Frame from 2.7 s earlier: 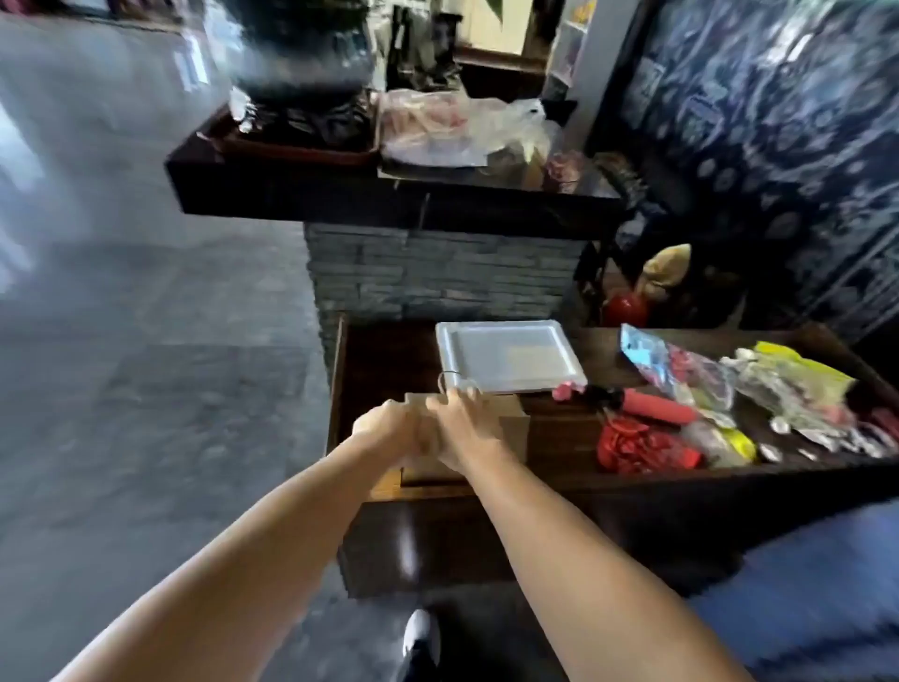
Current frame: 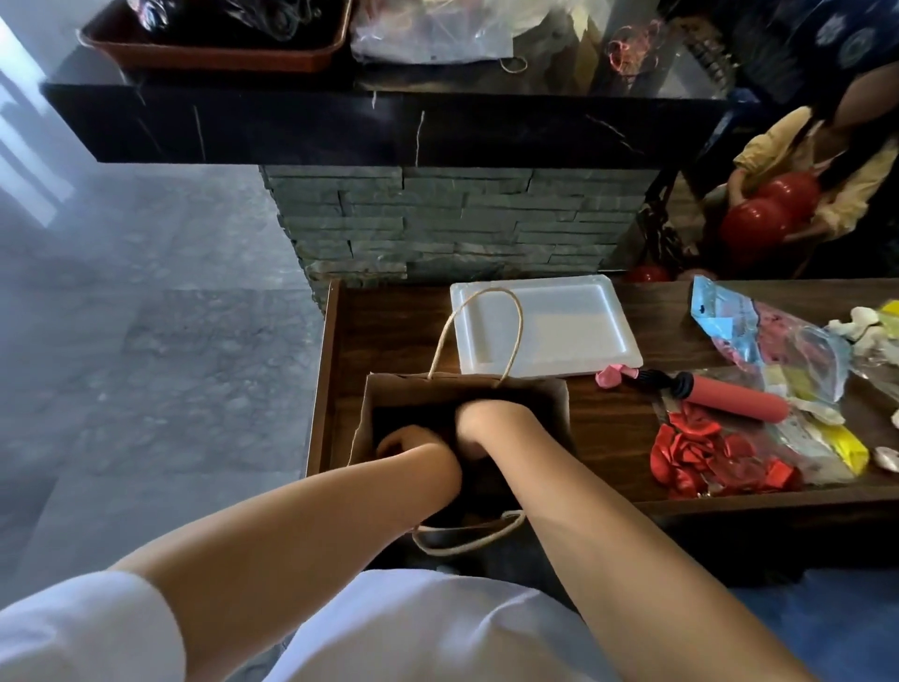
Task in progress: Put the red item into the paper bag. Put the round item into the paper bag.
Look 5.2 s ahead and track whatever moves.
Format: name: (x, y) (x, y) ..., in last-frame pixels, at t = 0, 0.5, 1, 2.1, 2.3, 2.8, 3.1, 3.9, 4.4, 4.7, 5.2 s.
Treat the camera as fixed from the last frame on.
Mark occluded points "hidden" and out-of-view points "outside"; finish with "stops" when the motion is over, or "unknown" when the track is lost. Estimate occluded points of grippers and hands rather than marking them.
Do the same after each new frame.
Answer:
brown paper bag: (464, 447) (463, 470) (462, 495) (431, 481) (438, 483) (443, 485) (439, 483) (457, 440) (458, 447) (459, 451) (460, 457)
red box: hidden hidden (441, 484) (429, 466) (442, 467) (445, 483) (432, 474) hidden hidden hidden (437, 475)
round grey-white container: hidden (487, 489) (490, 490) hidden hidden hidden hidden hidden hidden hidden (476, 465)

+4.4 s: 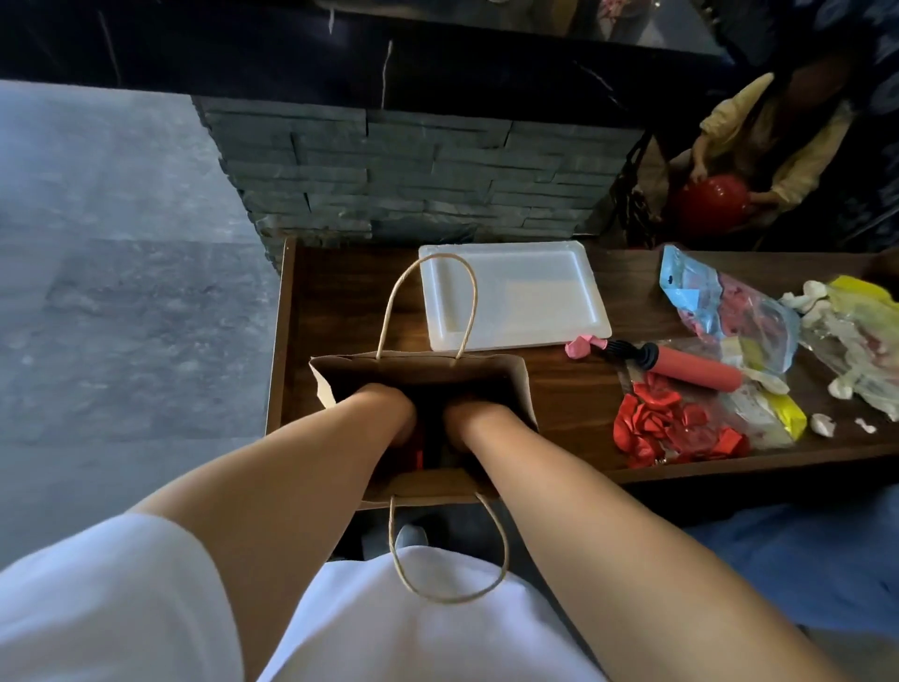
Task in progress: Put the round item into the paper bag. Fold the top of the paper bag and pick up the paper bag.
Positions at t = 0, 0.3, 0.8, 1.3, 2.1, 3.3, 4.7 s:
brown paper bag: (428, 424) (428, 427) (429, 432) (423, 437) (419, 427) (414, 439) (409, 425)
round grey-white container: hidden hidden (445, 440) (445, 452) (464, 446) hidden hidden

